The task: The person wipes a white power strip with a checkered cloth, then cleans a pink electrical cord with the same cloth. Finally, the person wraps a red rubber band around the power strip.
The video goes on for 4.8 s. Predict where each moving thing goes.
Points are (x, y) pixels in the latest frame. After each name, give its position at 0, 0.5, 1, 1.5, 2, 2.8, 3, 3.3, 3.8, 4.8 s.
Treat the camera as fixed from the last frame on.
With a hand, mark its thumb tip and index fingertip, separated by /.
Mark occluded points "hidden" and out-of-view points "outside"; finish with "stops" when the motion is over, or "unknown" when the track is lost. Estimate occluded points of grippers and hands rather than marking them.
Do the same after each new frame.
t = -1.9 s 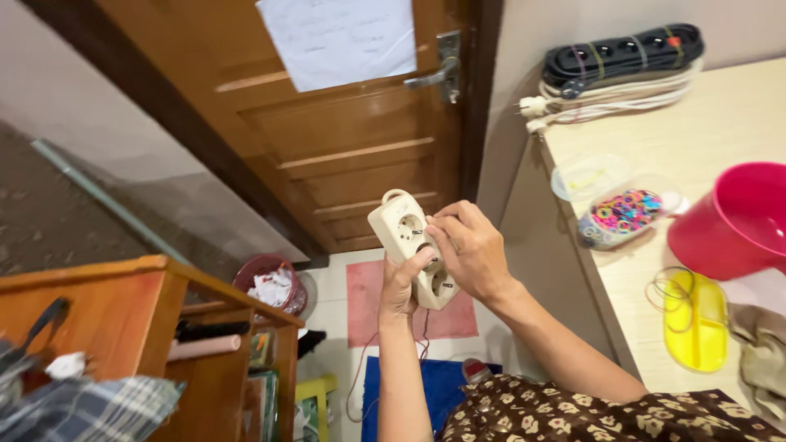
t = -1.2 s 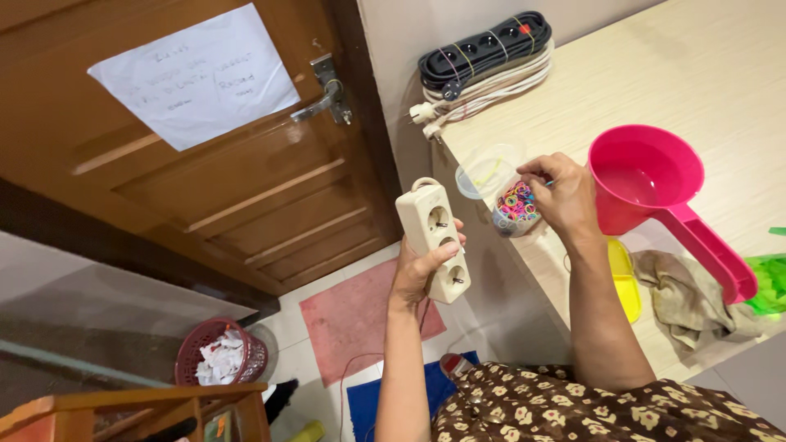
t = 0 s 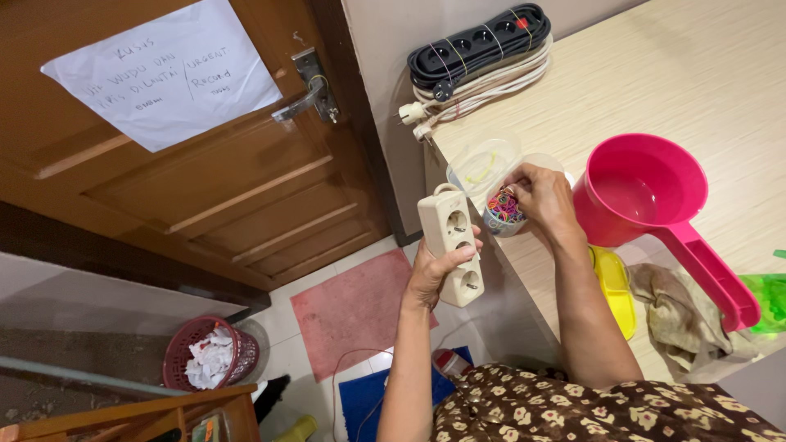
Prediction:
white three-socket power strip with red cord: (452, 246) (451, 249) (448, 252) (452, 253) (453, 253) (428, 265) (419, 280) (395, 315) (318, 406) outside
small dark rubber band: hidden hidden hidden (488, 197) (472, 203) (435, 229) (426, 236) (410, 247) (312, 334) outside
left hand: (471, 251)/(470, 224) (466, 254)/(470, 231) (463, 258)/(466, 230) (458, 259)/(464, 213) (463, 260)/(468, 214) (433, 274)/(431, 212) (422, 291)/(420, 225) (402, 330)/(397, 264) (326, 422)/(316, 348) outside
right hand: (513, 186)/(511, 179) (511, 187)/(514, 180) (518, 186)/(513, 181) (496, 194)/(490, 189) (481, 200)/(475, 195) (525, 181)/(520, 177) (519, 192)/(527, 188) (426, 239)/(418, 241) (313, 326)/(316, 327) outside

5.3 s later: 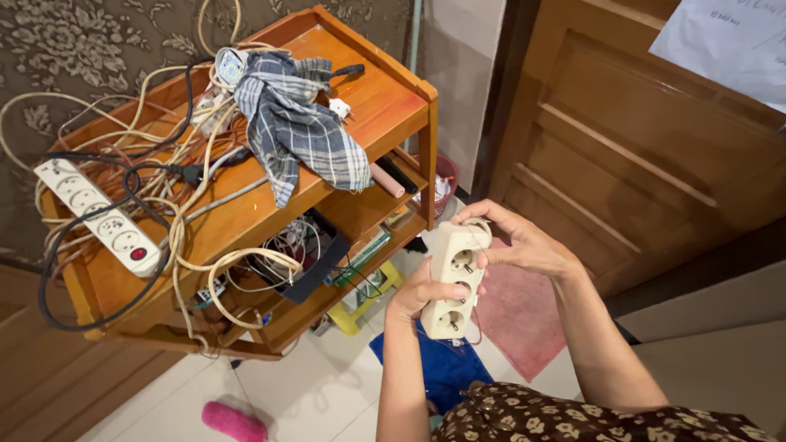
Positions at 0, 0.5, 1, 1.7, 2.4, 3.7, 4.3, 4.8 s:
white three-socket power strip with red cord: (453, 277) (463, 302) (459, 302) (406, 285) (376, 295) (427, 279) (510, 256) (591, 283)
small dark rubber band: (464, 226) (465, 266) (454, 275) (383, 267) (350, 280) (413, 259) (506, 232) (590, 251)
left hand: (460, 294)/(478, 257) (471, 315)/(485, 280) (469, 317)/(480, 272) (410, 300)/(406, 237) (385, 302)/(373, 253) (433, 291)/(434, 237) (512, 282)/(526, 209) (596, 296)/(616, 238)
right hand: (473, 264)/(456, 221) (477, 286)/(452, 260) (478, 283)/(455, 226) (465, 288)/(435, 283) (434, 300)/(415, 280) (457, 277)/(444, 262) (526, 287)/(526, 261) (627, 318)/(611, 295)

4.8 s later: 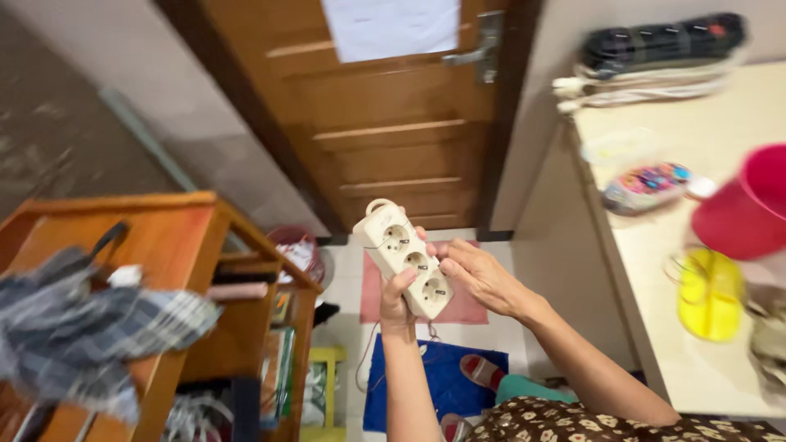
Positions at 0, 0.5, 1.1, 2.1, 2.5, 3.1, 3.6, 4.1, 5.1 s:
white three-socket power strip with red cord: (408, 260) (514, 236) (586, 221) (575, 208) (573, 210) (570, 213) (566, 213) (567, 209) (439, 253)
small dark rubber band: (387, 241) (503, 212) (580, 196) (567, 183) (567, 185) (564, 189) (559, 189) (563, 183) (427, 227)
small dark rubber band: hidden hidden hidden hidden hidden hidden (608, 174) (608, 162) (473, 199)
left hand: (411, 272)/(399, 215) (522, 248)/(525, 194) (593, 230)/(605, 201) (581, 211)/(595, 197) (580, 213)/(595, 200) (577, 217)/(591, 204) (572, 217)/(587, 203) (572, 210)/(587, 178) (440, 261)/(448, 218)
right hand: (445, 266)/(431, 253) (607, 202)/(607, 195) (673, 171)/(671, 162) (617, 172)/(621, 169) (631, 173)/(624, 170) (598, 180)/(611, 180) (613, 171)/(619, 173) (614, 164)/(616, 168) (476, 195)/(479, 197)

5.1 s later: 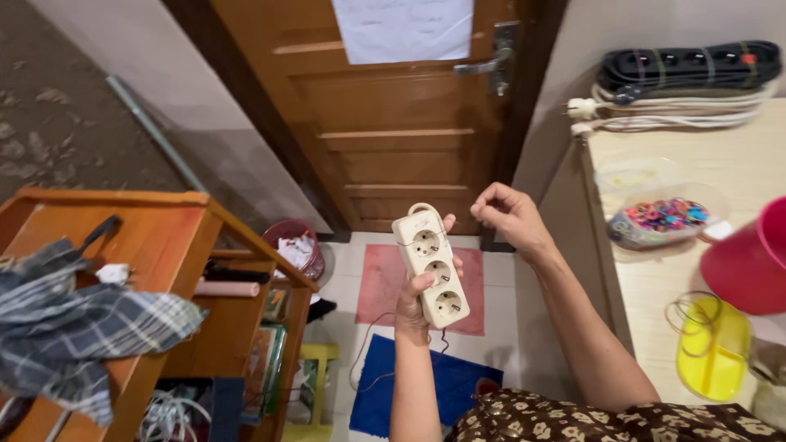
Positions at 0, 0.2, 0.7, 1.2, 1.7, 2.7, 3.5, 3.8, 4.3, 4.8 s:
white three-socket power strip with red cord: (431, 268) (416, 274) (398, 289) (402, 293) (439, 276) (560, 261) (566, 262) (565, 263) (524, 269) (465, 289)
small dark rubber band: (421, 241) (404, 249) (386, 266) (389, 269) (431, 250) (562, 233) (566, 234) (566, 234) (522, 241) (459, 261)
small dark rubber band: (473, 212) (438, 224) (443, 219) (447, 226) (484, 218) (665, 270) stops
small dark rubber band: hidden hidden hidden hidden hidden hidden hidden (634, 210) (549, 227) (492, 240)
left hand: (431, 278)/(444, 232) (416, 285)/(428, 242) (396, 304)/(412, 247) (396, 306)/(404, 243) (435, 287)/(456, 234) (561, 268)/(586, 231) (566, 268)/(590, 231) (565, 269)/(585, 223) (525, 278)/(547, 238) (461, 301)/(486, 249)
right hand: (476, 208)/(480, 211) (441, 225)/(448, 228) (446, 213)/(446, 214) (455, 225)/(458, 227) (491, 217)/(488, 212) (678, 221)/(679, 216) (654, 214)/(657, 207) (642, 210)/(645, 207) (561, 226)/(563, 222) (505, 231)/(507, 230)

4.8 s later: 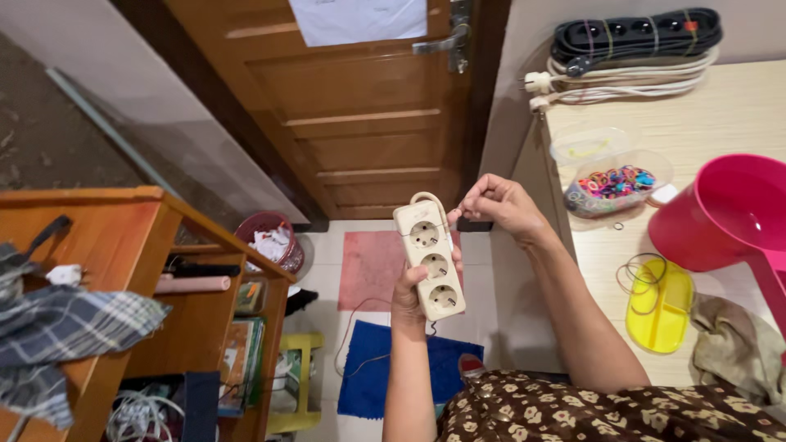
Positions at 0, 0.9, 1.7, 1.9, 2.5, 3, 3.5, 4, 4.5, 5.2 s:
white three-socket power strip with red cord: (430, 258) (390, 283) (387, 299) (371, 299) (306, 307) (309, 301) (322, 298) (328, 276) (323, 272) (301, 305)
small dark rubber band: (422, 231) (383, 256) (387, 274) (365, 272) (281, 295) (287, 282) (302, 281) (312, 255) (307, 256) (288, 279)
small dark rubber band: (458, 210) (388, 215) (374, 269) (362, 270) (279, 293) (285, 280) (301, 278) (310, 253) (305, 254) (281, 287)
left hand: (425, 269)/(450, 218) (385, 295)/(410, 249) (390, 313)/(409, 278) (371, 314)/(391, 264) (299, 328)/(300, 255) (298, 310)/(302, 253) (257, 285)/(278, 249) (302, 281)/(280, 253) (316, 281)/(295, 261) (289, 306)/(283, 284)
right hand: (470, 200)/(472, 199) (419, 250)/(390, 205) (394, 282)/(371, 250) (388, 265)/(361, 224) (339, 302)/(326, 292) (337, 319)/(328, 295) (338, 306)/(339, 283) (347, 287)/(349, 261) (339, 296)/(347, 258) (306, 282)/(302, 276)

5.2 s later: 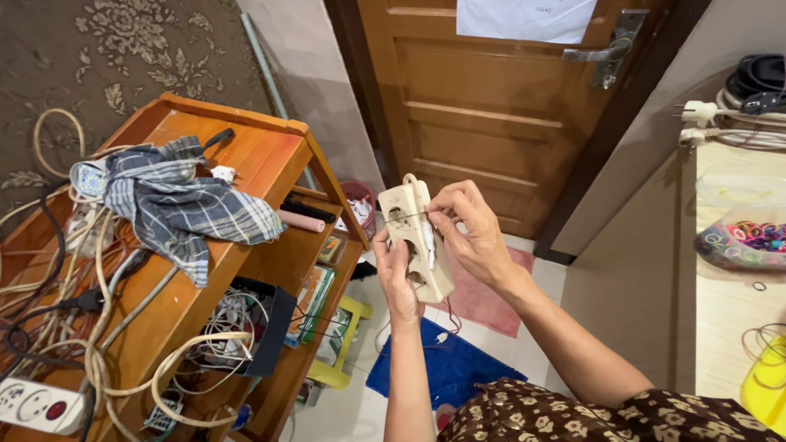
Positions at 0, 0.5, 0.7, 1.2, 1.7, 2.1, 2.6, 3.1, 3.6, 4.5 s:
white three-socket power strip with red cord: (415, 241) (385, 251) (364, 253) (326, 264) (350, 252) (399, 296) (389, 266) (357, 237) (332, 299) (301, 317)
small dark rubber band: (404, 219) (374, 231) (351, 234) (310, 247) (327, 255) (390, 321) (382, 325) (373, 329) (361, 334) (344, 329)
small dark rubber band: (410, 215) (375, 229) (351, 232) (309, 244) (325, 256) (390, 324) (382, 327) (373, 331) (363, 336) (347, 329)
left hand: (401, 241)/(396, 223) (370, 251)/(357, 225) (349, 256)/(345, 229) (318, 266)/(303, 246) (284, 285)/(300, 243) (388, 273)/(417, 255) (411, 264)/(379, 214) (379, 246)/(335, 193) (340, 299)/(296, 258) (295, 316)/(237, 292)
right hand: (433, 217)/(432, 209) (412, 231)/(408, 214) (401, 250)/(391, 252) (365, 282)/(363, 261) (394, 248)/(381, 229) (413, 261)/(397, 247) (399, 235)/(384, 211) (369, 173)/(368, 169) (350, 251)/(350, 242) (371, 288)/(363, 284)

